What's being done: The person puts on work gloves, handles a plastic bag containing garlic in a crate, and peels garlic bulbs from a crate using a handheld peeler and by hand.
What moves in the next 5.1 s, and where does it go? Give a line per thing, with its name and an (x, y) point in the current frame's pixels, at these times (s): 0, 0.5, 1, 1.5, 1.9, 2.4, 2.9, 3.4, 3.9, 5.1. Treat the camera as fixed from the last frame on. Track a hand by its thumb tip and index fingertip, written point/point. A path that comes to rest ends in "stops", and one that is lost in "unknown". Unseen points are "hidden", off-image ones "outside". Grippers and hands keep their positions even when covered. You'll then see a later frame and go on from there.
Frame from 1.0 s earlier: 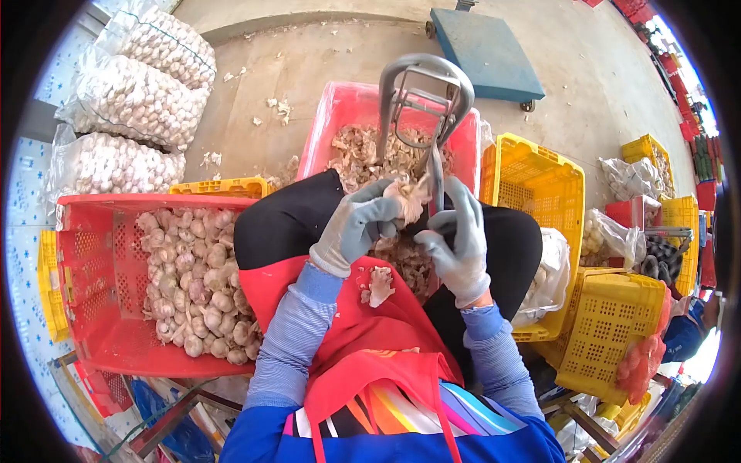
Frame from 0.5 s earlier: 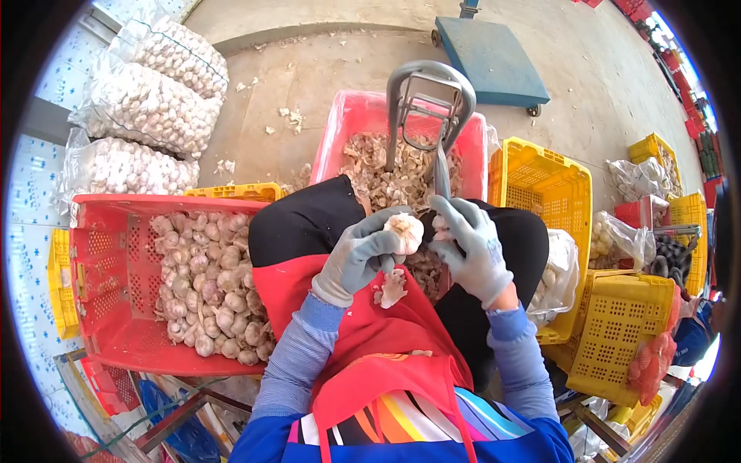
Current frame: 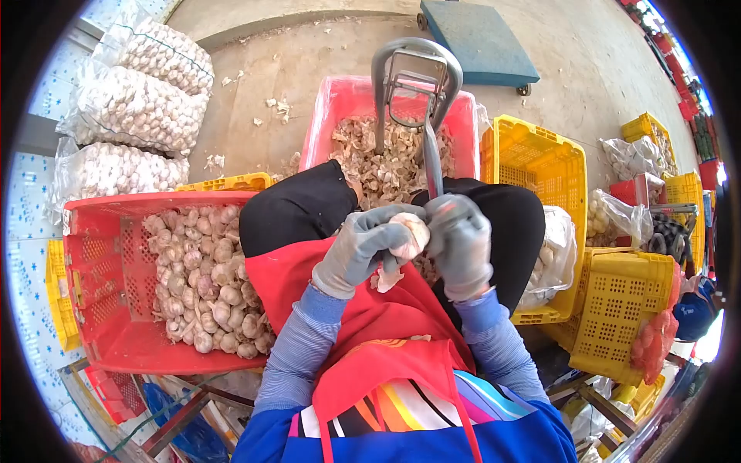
garlic bulb: (409, 235) (410, 233) (486, 247) (444, 240) (563, 254) hidden hidden hidden hidden hidden
garlic bulb: hidden hidden hidden hidden hidden hidden (227, 211) (165, 258) hidden (380, 268)
left hand: (399, 233)/(414, 219) (397, 223)/(405, 210) (431, 246)/(417, 190) (426, 230)/(430, 220) (334, 218)/(333, 198) (169, 258)/(169, 251) (237, 212)/(213, 206) (155, 255)/(161, 250) (232, 231)/(225, 233) (395, 237)/(387, 200)
right hand: (440, 215)/(435, 214) (410, 252)/(417, 207) (509, 260)/(479, 218) (431, 262)/(453, 213) (565, 265)/(570, 236) (574, 248)/(574, 240) (519, 240)/(505, 216) (448, 240)/(433, 230) (448, 243)/(434, 233) (405, 235)/(408, 195)

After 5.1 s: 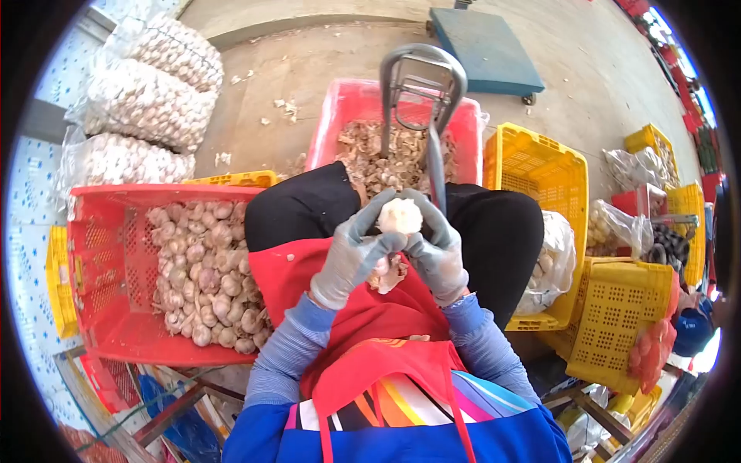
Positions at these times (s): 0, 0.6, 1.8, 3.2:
garlic bulb: (381, 265) (369, 226) (380, 228) (394, 261)
garlic bulb: (399, 218) (382, 185) (411, 197) (408, 223)
left hand: (397, 234)/(390, 199) (366, 185)/(389, 184) (397, 190)/(403, 188) (418, 242)/(419, 211)
right hand: (406, 233)/(411, 195) (435, 237)/(432, 215) (418, 214)/(421, 173) (426, 219)/(423, 205)

